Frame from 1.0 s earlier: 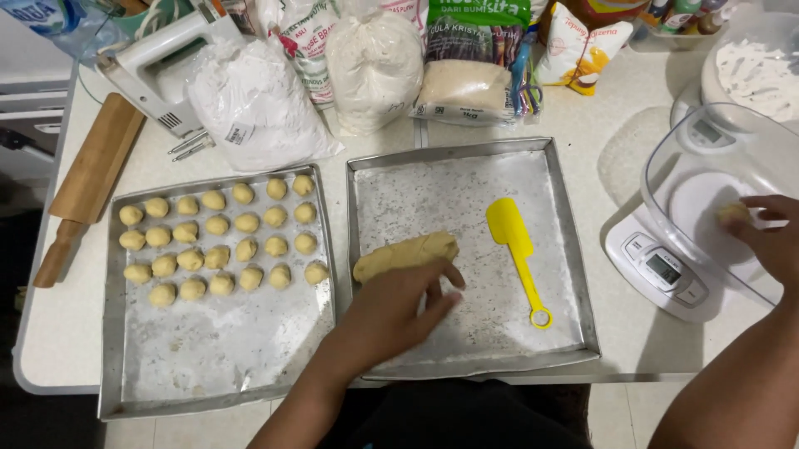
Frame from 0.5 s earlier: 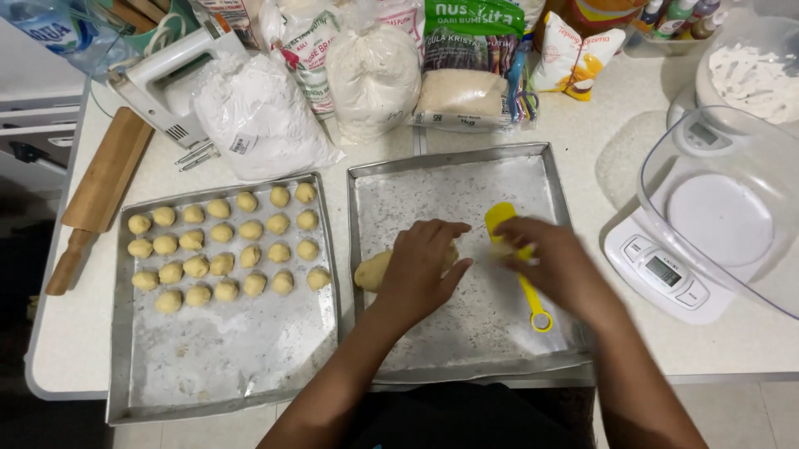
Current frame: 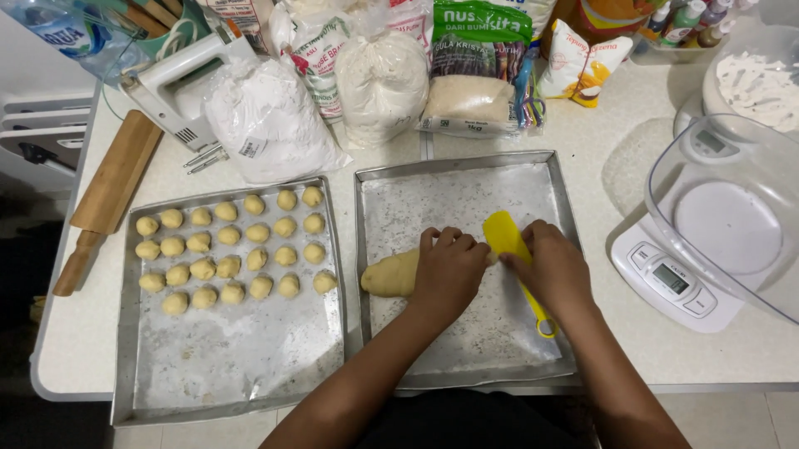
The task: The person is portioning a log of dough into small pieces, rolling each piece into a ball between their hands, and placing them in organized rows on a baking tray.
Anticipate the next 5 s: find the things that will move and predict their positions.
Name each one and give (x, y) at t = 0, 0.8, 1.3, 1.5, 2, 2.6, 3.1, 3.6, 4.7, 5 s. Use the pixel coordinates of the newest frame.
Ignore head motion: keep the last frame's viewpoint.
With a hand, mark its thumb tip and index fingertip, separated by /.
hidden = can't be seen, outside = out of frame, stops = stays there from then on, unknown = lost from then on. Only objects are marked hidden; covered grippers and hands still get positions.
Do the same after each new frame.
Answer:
yellow spatula: (518, 269) (515, 242) (510, 238) (501, 232) (511, 246) (524, 255) stops
small dough piece: (491, 258) (481, 226) (481, 229) (480, 227) (479, 231) (544, 209) (737, 229) stops
left hand: (483, 262)/(484, 252) (475, 239)/(476, 225) (476, 242)/(476, 232) (474, 242)/(477, 233) (478, 239)/(477, 229) (490, 245)/(487, 204) (467, 255)/(460, 254) (462, 248)/(465, 239) stops
right hand: (506, 258)/(525, 237) (508, 222)/(508, 196) (502, 232)/(499, 217) (495, 228)/(488, 214) (506, 245)/(504, 227) (559, 210)/(561, 185) (751, 198)/(751, 193) (515, 210)/(504, 204) (642, 170)/(637, 154) (717, 235)/(743, 216)

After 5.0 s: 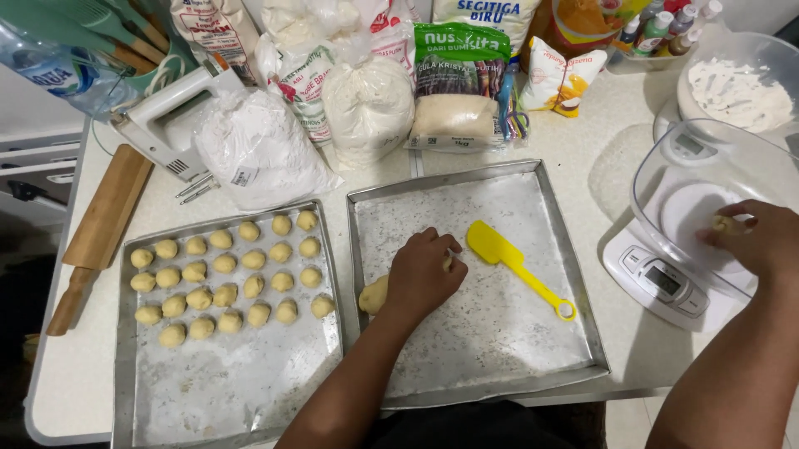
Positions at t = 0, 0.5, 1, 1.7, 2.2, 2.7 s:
small dough piece: (727, 226) (476, 224) (466, 235) (464, 236) (467, 241) (148, 297)
left hand: (458, 263)/(457, 253) (459, 236)/(449, 212) (466, 245)/(461, 234) (458, 243)/(458, 246) (462, 246)/(463, 248) (169, 313)/(142, 283)
right hand: (703, 231)/(726, 211) (485, 214)/(477, 209) (470, 231)/(470, 234) (472, 231)/(470, 229) (473, 233)/(472, 230) (497, 215)/(504, 183)

